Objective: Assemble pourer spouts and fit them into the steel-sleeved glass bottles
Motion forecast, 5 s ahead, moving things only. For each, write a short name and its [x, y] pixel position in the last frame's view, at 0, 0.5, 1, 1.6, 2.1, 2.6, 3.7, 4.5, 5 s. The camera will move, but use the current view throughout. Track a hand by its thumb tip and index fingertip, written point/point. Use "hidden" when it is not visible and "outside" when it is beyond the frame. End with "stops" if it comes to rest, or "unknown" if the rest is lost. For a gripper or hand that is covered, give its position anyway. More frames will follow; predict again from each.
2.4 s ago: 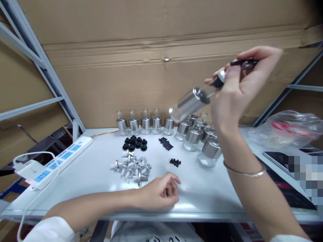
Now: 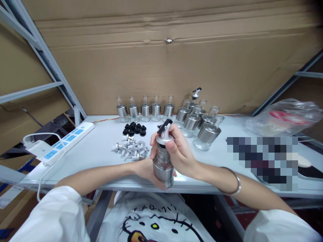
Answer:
steel-sleeved glass bottle: [163, 169] [162, 163] [163, 162] [181, 134] [191, 126] [185, 123] [190, 121] stops
silver pourer spout body: [165, 136] [177, 126] [175, 135] [211, 111] [206, 104] [195, 102] [198, 101] [216, 100] [212, 101]
black spout lever: [165, 126] [173, 127] [170, 130] [207, 105] [202, 102] [193, 101] [197, 100] [218, 96] [214, 97]
black ribbed rubber stopper: [162, 145] hidden hidden hidden hidden hidden hidden [214, 104] [211, 105]
left hand: [168, 189]/[175, 175] [167, 191]/[174, 172] [167, 187]/[174, 171] [170, 174]/[175, 156] [171, 169]/[175, 159] [171, 171]/[175, 160] [171, 173]/[175, 164] stops
right hand: [168, 141]/[162, 139] [162, 134]/[166, 128] [159, 143]/[158, 135] [188, 114]/[183, 108] [193, 110]/[193, 106] [187, 109]/[187, 106] [193, 109]/[192, 105] [209, 96]/[204, 100] [207, 97]/[207, 100]

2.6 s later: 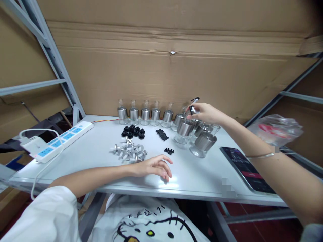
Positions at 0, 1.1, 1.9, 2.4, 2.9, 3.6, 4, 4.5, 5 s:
silver pourer spout body: [193, 110] [197, 110] [212, 111] [209, 111] [193, 126] [161, 156] [162, 158] [159, 161] [158, 164]
black spout lever: [192, 110] [195, 108] [214, 107] [210, 108] [194, 123] [163, 153] [165, 155] hidden hidden
black ribbed rubber stopper: hidden hidden [211, 113] [207, 114] hidden hidden [160, 163] hidden hidden
left hand: [169, 174]/[172, 165] [168, 177]/[172, 168] [169, 178]/[173, 169] [169, 178]/[173, 170] [169, 178]/[173, 170] [169, 170]/[165, 174] [170, 169]/[164, 174] [174, 174]/[161, 177] [171, 171]/[160, 181]
right hand: [186, 117]/[186, 113] [191, 117]/[190, 113] [206, 106]/[201, 109] [204, 106]/[204, 110] unknown

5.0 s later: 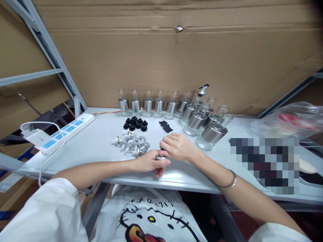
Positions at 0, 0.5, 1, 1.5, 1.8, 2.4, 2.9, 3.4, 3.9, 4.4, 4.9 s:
small black spout plug: hidden hidden [163, 150] [162, 149] [164, 146] [166, 150] [169, 133] [172, 137] [172, 140] hidden hidden
left hand: [175, 165]/[162, 174] [174, 170]/[163, 177] [174, 173]/[165, 168] [176, 170]/[167, 167] [175, 167]/[168, 159] [173, 170]/[167, 163] [172, 172]/[167, 165] [172, 168]/[167, 162] [172, 169]/[167, 162] [172, 168]/[166, 161] [171, 168]/[163, 165]
right hand: [158, 154]/[165, 150] [162, 153]/[168, 153] [174, 121]/[174, 127] [172, 124]/[173, 128] [166, 126]/[173, 134] [161, 147]/[169, 154] [168, 131]/[173, 137] [174, 137]/[175, 138] [179, 137]/[174, 141] [174, 134]/[171, 136] [158, 149]/[167, 156]

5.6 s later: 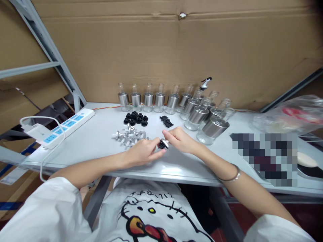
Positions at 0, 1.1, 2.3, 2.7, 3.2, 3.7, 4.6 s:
silver pourer spout body: [165, 143] [161, 145] [159, 139] [156, 139] [157, 136] [160, 135] [156, 137]
black ribbed rubber stopper: [161, 145] [157, 145] [153, 139] [152, 138] [152, 136] [155, 135] [138, 117]
left hand: [165, 151]/[157, 151] [159, 148]/[149, 144] [156, 141]/[153, 138] [153, 139]/[150, 140] [152, 127]/[148, 141] [156, 127]/[149, 140] [138, 116]/[140, 111]
right hand: [162, 131]/[175, 142] [155, 132]/[167, 145] [161, 136]/[164, 148] [156, 142]/[160, 150] [160, 138]/[161, 136] [163, 136]/[163, 134] [159, 138]/[159, 134]

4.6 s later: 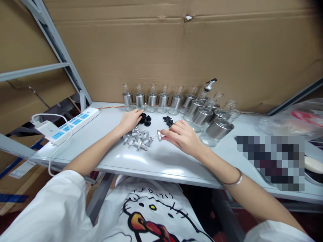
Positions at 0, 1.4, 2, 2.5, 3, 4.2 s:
steel-sleeved glass bottle: [203, 95] [203, 95] [203, 95] [203, 95] hidden [233, 69]
silver pourer spout body: [160, 136] [145, 148] [145, 148] [145, 148] [145, 148] hidden
pourer spout with black lever: [210, 85] [210, 85] [210, 85] [210, 85] [212, 80] outside
left hand: [141, 116]/[144, 111] [146, 118]/[145, 123] [147, 155]/[156, 140] [151, 151]/[154, 139] [169, 189]/[182, 174] [171, 160]/[164, 128]
right hand: [162, 137]/[162, 134] [155, 163]/[148, 153] [156, 161]/[151, 154] [158, 158]/[151, 151] [200, 84]/[199, 80] [214, 56]/[216, 47]

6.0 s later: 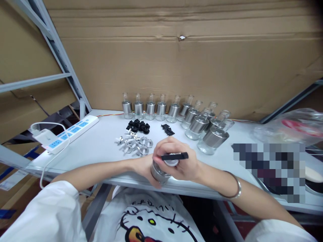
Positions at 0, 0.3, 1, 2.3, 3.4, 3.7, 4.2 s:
steel-sleeved glass bottle: [159, 172] [163, 175] [164, 172] [166, 165] [224, 75] [213, 94] [200, 106]
pourer spout with black lever: [173, 159] [173, 151] [169, 140] [214, 128] [272, 34] [232, 69] [206, 93]
left hand: [165, 189]/[175, 170] [164, 194]/[171, 175] [167, 192]/[174, 179] [165, 202]/[174, 176] [168, 171]/[175, 159] [168, 170]/[175, 160] [168, 173]/[176, 162]
right hand: [155, 159]/[157, 159] [157, 159]/[162, 156] [155, 147]/[160, 147] [192, 143]/[200, 128] [242, 53]/[263, 50] [223, 76]/[230, 76] [201, 95]/[206, 97]

